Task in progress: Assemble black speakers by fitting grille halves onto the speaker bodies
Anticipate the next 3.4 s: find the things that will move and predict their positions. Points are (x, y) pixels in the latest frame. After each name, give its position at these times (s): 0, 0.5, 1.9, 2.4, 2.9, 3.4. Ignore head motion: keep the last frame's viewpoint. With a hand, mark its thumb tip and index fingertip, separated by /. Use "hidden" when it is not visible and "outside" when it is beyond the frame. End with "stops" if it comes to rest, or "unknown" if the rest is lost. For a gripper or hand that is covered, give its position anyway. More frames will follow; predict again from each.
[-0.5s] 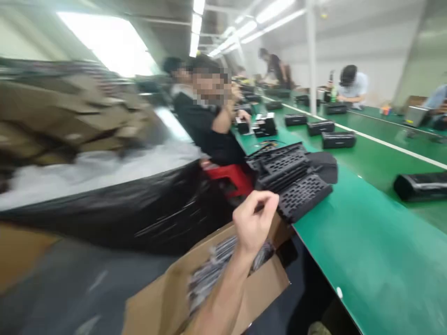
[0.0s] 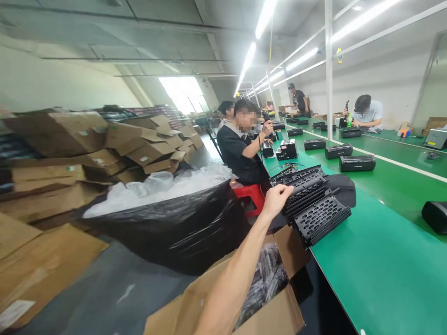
black slotted grille half: (302, 183) (375, 230) (408, 298) (418, 296) (403, 299) (409, 300)
black mesh cloth sheet: hidden hidden (414, 279) (414, 285) (400, 298) (405, 304)
left hand: (297, 187)/(290, 197) (344, 241)/(340, 255) (400, 271)/(393, 278) (392, 268)/(383, 273) (371, 276)/(361, 256) (379, 263)/(365, 262)

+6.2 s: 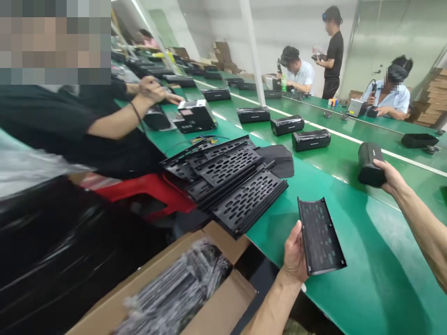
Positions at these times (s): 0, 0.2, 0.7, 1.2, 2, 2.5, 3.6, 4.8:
black speaker body: hidden (360, 180) (339, 224) (332, 217) (346, 218) (359, 212) (345, 214) (343, 214)
black slotted grille half: (321, 235) (324, 234) (323, 243) (320, 233) (341, 234) hidden (341, 232) (343, 219)
left hand: (301, 219)/(325, 216) (306, 225)/(322, 221) (318, 237)/(327, 220) (317, 226)/(321, 207) (318, 229)/(308, 183) (334, 231)/(329, 193) (311, 221)/(304, 188) (317, 200)/(311, 190)

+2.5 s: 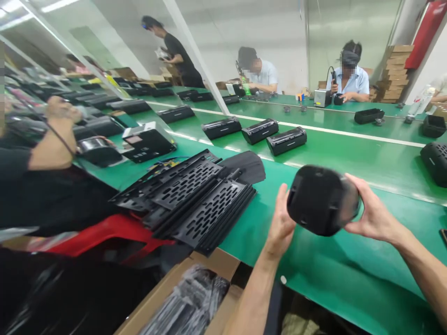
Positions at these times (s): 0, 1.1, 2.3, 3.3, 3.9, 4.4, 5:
black speaker body: (321, 200) (312, 204) (317, 204) (315, 208) hidden hidden hidden
black slotted grille half: hidden (313, 222) (319, 209) (316, 211) hidden hidden hidden
black slotted grille half: (187, 182) (187, 182) (187, 182) (187, 182) (187, 182) (187, 182) (165, 175)
black mesh cloth sheet: hidden hidden hidden hidden hidden (229, 173) (263, 168)
left hand: (301, 224)/(298, 189) (282, 220)/(275, 190) (288, 199)/(285, 189) (292, 224)/(282, 190) (316, 215)/(312, 198) (256, 204)/(263, 204) (125, 179)/(132, 180)

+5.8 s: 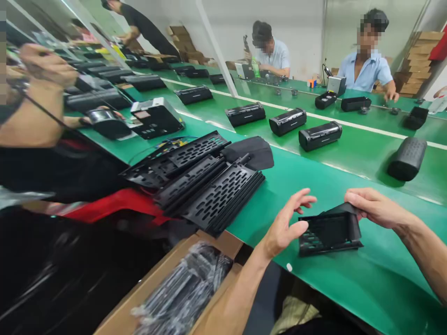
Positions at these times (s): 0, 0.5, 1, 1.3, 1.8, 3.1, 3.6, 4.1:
black mesh cloth sheet: (342, 217) (338, 222) (335, 225) (340, 227) (336, 227) (332, 225) stops
left hand: (309, 222)/(312, 196) (313, 216)/(313, 215) (304, 222)/(301, 221) (307, 217)/(300, 220) (306, 223)/(303, 218) (303, 224)/(306, 218) stops
right hand: (347, 195)/(356, 210) (340, 220)/(350, 228) (346, 220)/(352, 220) (347, 216)/(348, 220) (343, 222)/(343, 221) (347, 222)/(347, 221) stops

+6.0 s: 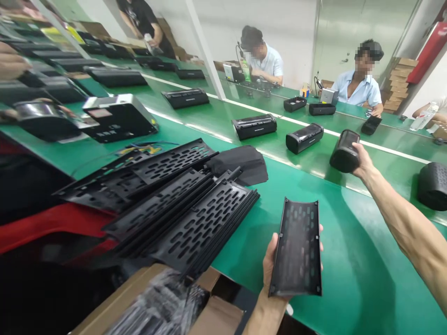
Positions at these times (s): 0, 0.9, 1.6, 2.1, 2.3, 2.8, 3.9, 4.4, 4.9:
black speaker body: (346, 151) (350, 254) (338, 255) (329, 239) (328, 218) (349, 222) (365, 217) (352, 218) (343, 215)
black slotted grille half: (298, 248) (322, 258) (320, 252) (315, 234) hidden hidden (346, 232) (337, 234) (329, 226)
left hand: (276, 231)/(313, 225) (322, 264)/(328, 218) (323, 255)/(323, 207) (318, 238)/(313, 196) (322, 230)/(308, 189) (311, 228)/(297, 176) (338, 244)/(311, 178) (314, 233)/(300, 187) (304, 217)/(293, 186)
right hand: (343, 144)/(337, 147) (350, 239)/(339, 183) (339, 245)/(327, 191) (344, 242)/(341, 186) (345, 237)/(359, 197) (362, 230)/(360, 196) (362, 229)/(360, 191) (361, 234)/(363, 184) (363, 214)/(354, 186)

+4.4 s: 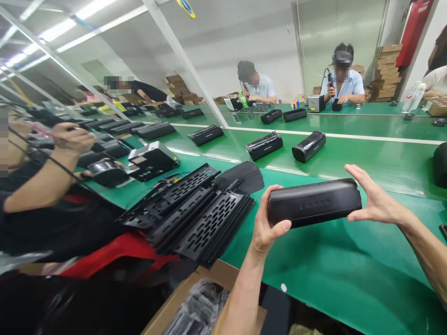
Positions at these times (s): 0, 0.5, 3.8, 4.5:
black speaker body: (314, 203) (313, 203) hidden (346, 150)
black slotted grille half: (187, 185) (187, 185) (313, 207) (311, 213)
black mesh cloth sheet: (242, 178) (242, 178) (242, 178) (281, 179)
left hand: (291, 222)/(281, 187) (287, 212)/(283, 188) (345, 220)/(334, 223) (294, 192)/(284, 175)
right hand: (342, 220)/(338, 175) (340, 202)/(337, 179) (292, 188)/(300, 190) (297, 175)/(307, 181)

